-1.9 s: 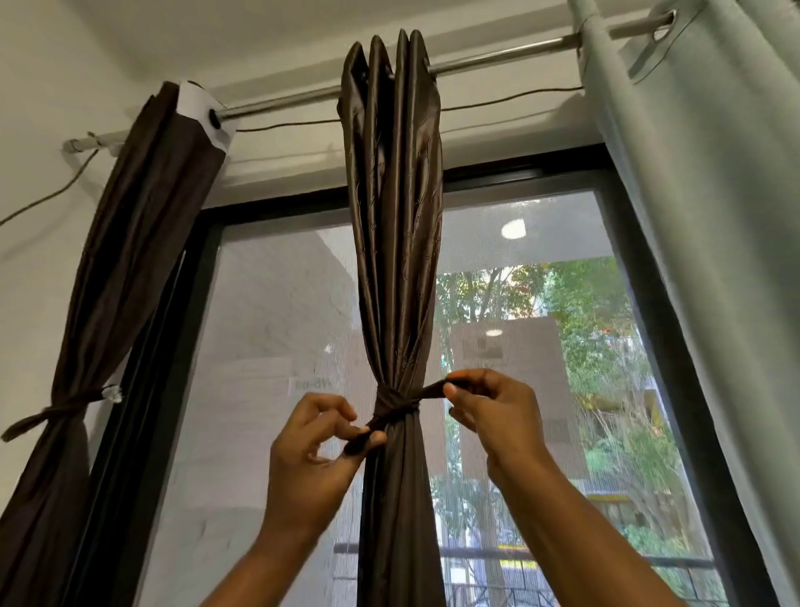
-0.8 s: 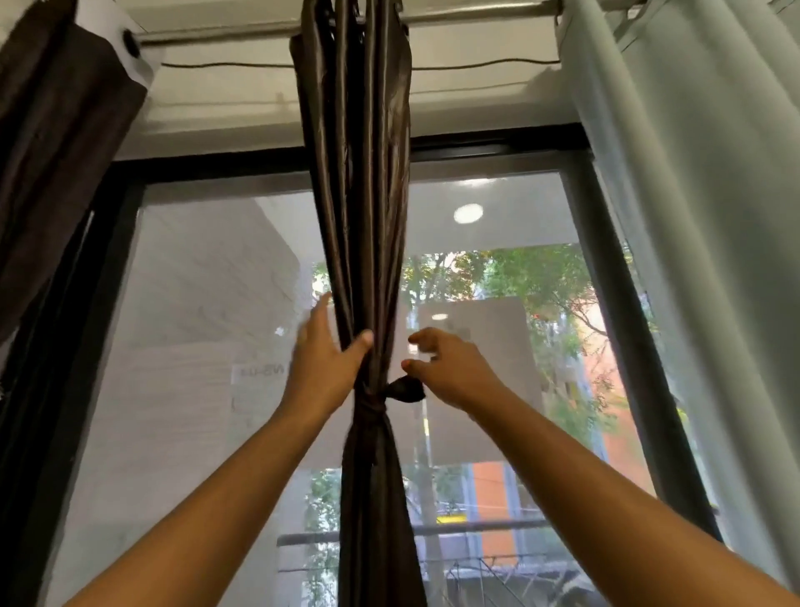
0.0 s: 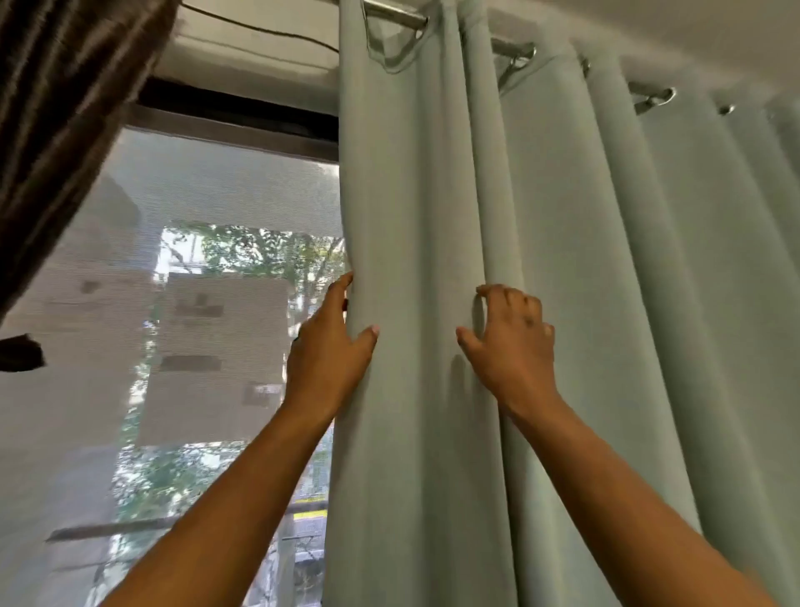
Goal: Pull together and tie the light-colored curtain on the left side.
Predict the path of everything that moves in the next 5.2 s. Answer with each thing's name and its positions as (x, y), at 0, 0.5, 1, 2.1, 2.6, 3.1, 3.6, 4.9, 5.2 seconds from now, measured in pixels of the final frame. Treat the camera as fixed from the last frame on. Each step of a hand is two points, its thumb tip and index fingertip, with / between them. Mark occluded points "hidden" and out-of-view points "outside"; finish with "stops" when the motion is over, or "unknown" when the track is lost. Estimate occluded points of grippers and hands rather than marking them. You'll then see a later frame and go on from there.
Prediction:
pale green curtain: (469, 338) (496, 333) (464, 326) (414, 362) (426, 359) (418, 423) (423, 364) (467, 338) (465, 341)
left hand: (377, 320)/(352, 266) (468, 392)/(479, 353) (367, 315)/(367, 330) (312, 378)/(302, 350) (342, 256)/(329, 249) (333, 344)/(321, 349) (320, 278)/(299, 231) (390, 281)/(403, 233) (404, 289)/(391, 266)
right hand: (465, 326)/(484, 285) (422, 295)/(435, 283) (423, 309)/(429, 302) (369, 299)/(398, 243) (384, 303)/(389, 289) (368, 386)/(378, 378) (391, 298)/(400, 292) (458, 292)/(485, 263) (447, 295)/(448, 274)

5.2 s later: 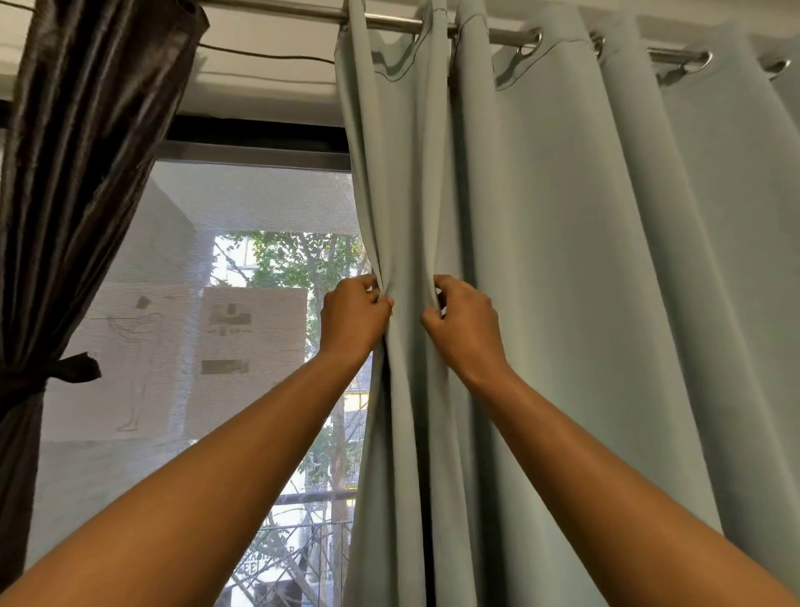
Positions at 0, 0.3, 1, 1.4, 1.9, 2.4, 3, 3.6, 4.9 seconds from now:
pale green curtain: (456, 344) (465, 336) (502, 312) (503, 300) (382, 277) (409, 301) (430, 311) (428, 318) (427, 306)
left hand: (390, 299)/(380, 277) (389, 298)/(399, 295) (411, 278)/(408, 275) (424, 276)/(422, 276) (345, 275)/(342, 286) (364, 274)/(356, 287) (392, 297)/(379, 309) (405, 301)/(413, 302) (408, 293)/(412, 307)
right hand: (428, 303)/(432, 282) (388, 311)/(387, 285) (585, 246)/(628, 214) (601, 250)/(597, 232) (378, 219)/(376, 211) (453, 211)/(463, 210) (446, 286)/(446, 281) (410, 311)/(404, 289) (418, 300)/(409, 284)

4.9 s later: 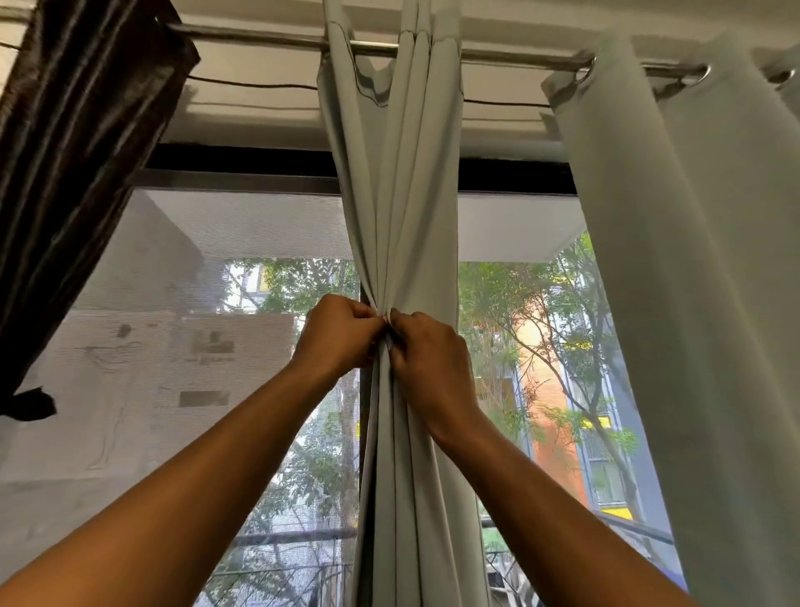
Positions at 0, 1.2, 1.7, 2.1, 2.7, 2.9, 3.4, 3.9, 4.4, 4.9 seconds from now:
pale green curtain: (402, 332) (413, 358) (410, 375) (411, 406) (417, 415) (413, 412) (407, 407) (402, 413) (402, 409) (395, 419)
left hand: (383, 317)/(386, 333) (404, 355)/(380, 360) (403, 385)/(405, 389) (416, 438)/(410, 439) (397, 456)/(386, 467) (400, 452)/(398, 452) (398, 445)/(392, 445) (395, 439)/(385, 464) (392, 440)/(376, 462) (398, 440)/(374, 465)
right hand: (390, 325)/(382, 308) (440, 351)/(435, 336) (409, 411)/(397, 372) (404, 469)/(396, 427) (463, 438)/(472, 439) (452, 472)/(452, 447) (408, 485)/(396, 448) (424, 442)/(426, 430) (427, 452)/(441, 440) (421, 465)/(415, 433)

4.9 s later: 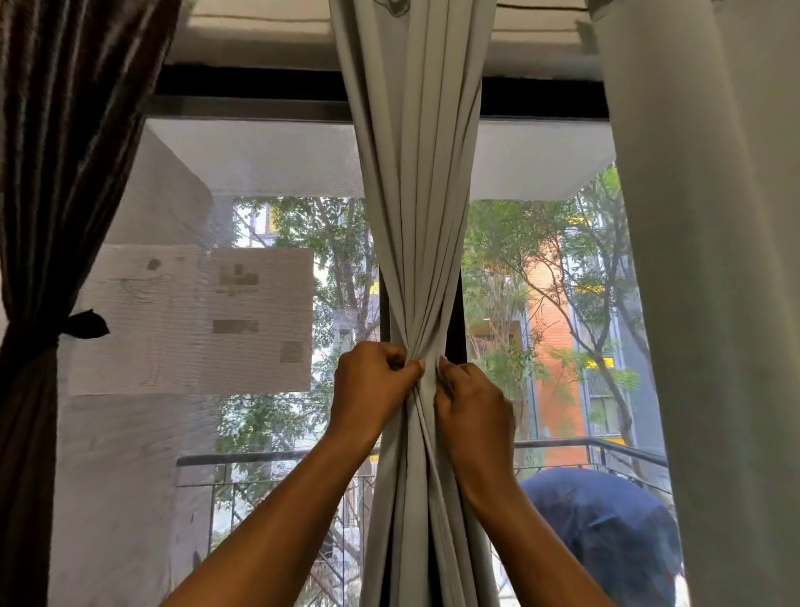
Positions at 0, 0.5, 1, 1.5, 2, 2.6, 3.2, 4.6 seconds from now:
pale green curtain: (419, 338) (422, 336) (424, 337) (420, 332) (402, 334) (393, 337) (427, 338) (404, 335)
left hand: (422, 356)/(400, 378) (414, 361)/(395, 382) (427, 354)/(408, 375) (433, 352)/(411, 376) (400, 350)/(395, 367) (387, 346)/(387, 359) (426, 348)/(402, 372) (427, 354)/(392, 376)
right hand: (443, 377)/(436, 351) (469, 364)/(464, 366) (433, 394)/(436, 391) (427, 385)/(423, 371) (427, 338)/(384, 353) (399, 366)/(381, 371) (459, 365)/(462, 381) (417, 414)/(412, 399)

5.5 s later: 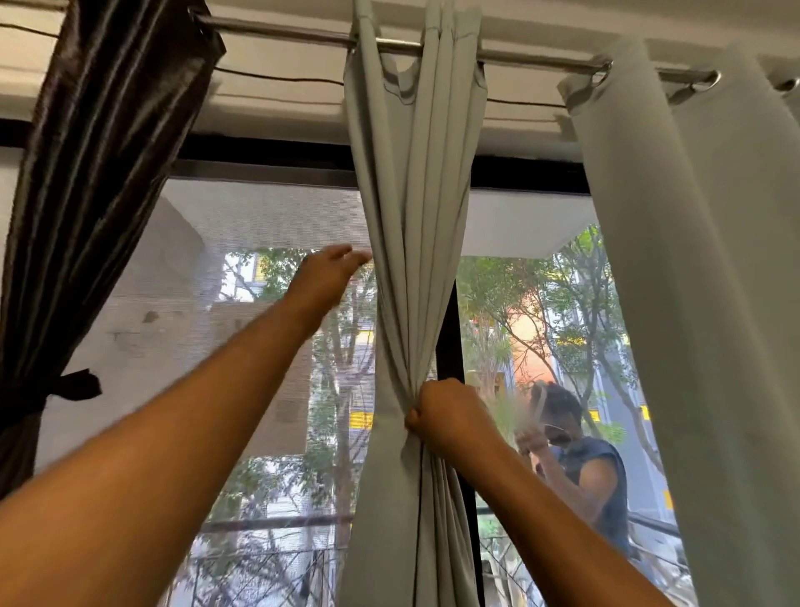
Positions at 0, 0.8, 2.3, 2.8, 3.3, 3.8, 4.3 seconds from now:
pale green curtain: (412, 369) (436, 415) outside outside outside outside outside
left hand: (366, 254)/(354, 249) (450, 401)/(428, 353) outside outside outside outside outside
right hand: (412, 409)/(432, 417) (439, 442)/(449, 435) outside outside outside outside outside

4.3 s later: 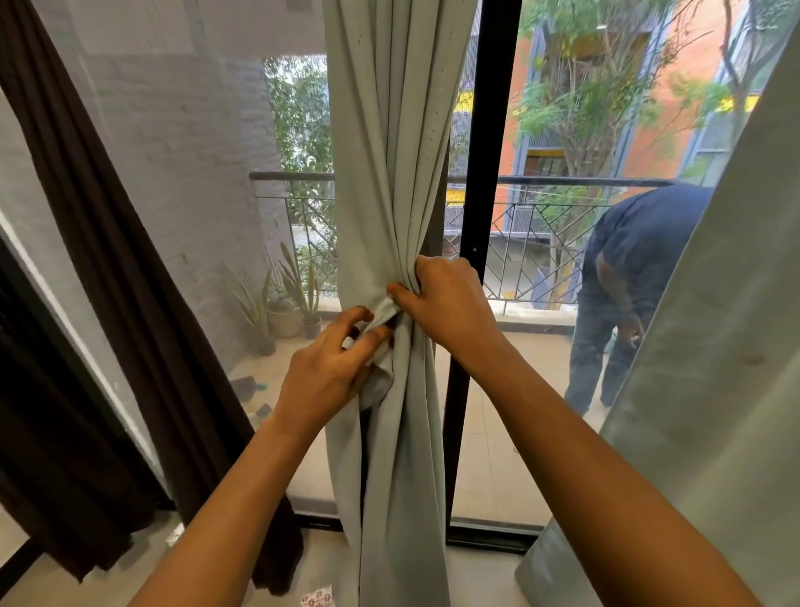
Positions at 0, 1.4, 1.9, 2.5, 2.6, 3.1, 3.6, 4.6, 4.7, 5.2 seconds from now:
pale green curtain: (388, 257) (385, 262) (414, 247) (414, 248) (413, 247) (411, 253) (407, 257) (387, 245) (383, 242) (387, 235)
left hand: (373, 351)/(382, 322) (319, 300)/(300, 253) (458, 253)/(396, 277) (418, 248)/(402, 265) (418, 252)/(402, 266) (416, 249)/(398, 261) (415, 243)/(399, 255) (397, 257)/(373, 254) (394, 254)/(375, 248) (394, 248)/(369, 241)
right hand: (388, 282)/(409, 289) (393, 281)/(410, 288) (415, 301)/(414, 301) (411, 313)/(421, 278) (432, 324)/(442, 314) (369, 367)/(402, 356) (353, 389)/(379, 366) (416, 243)/(420, 237) (403, 242)/(403, 240) (400, 273)/(366, 262)

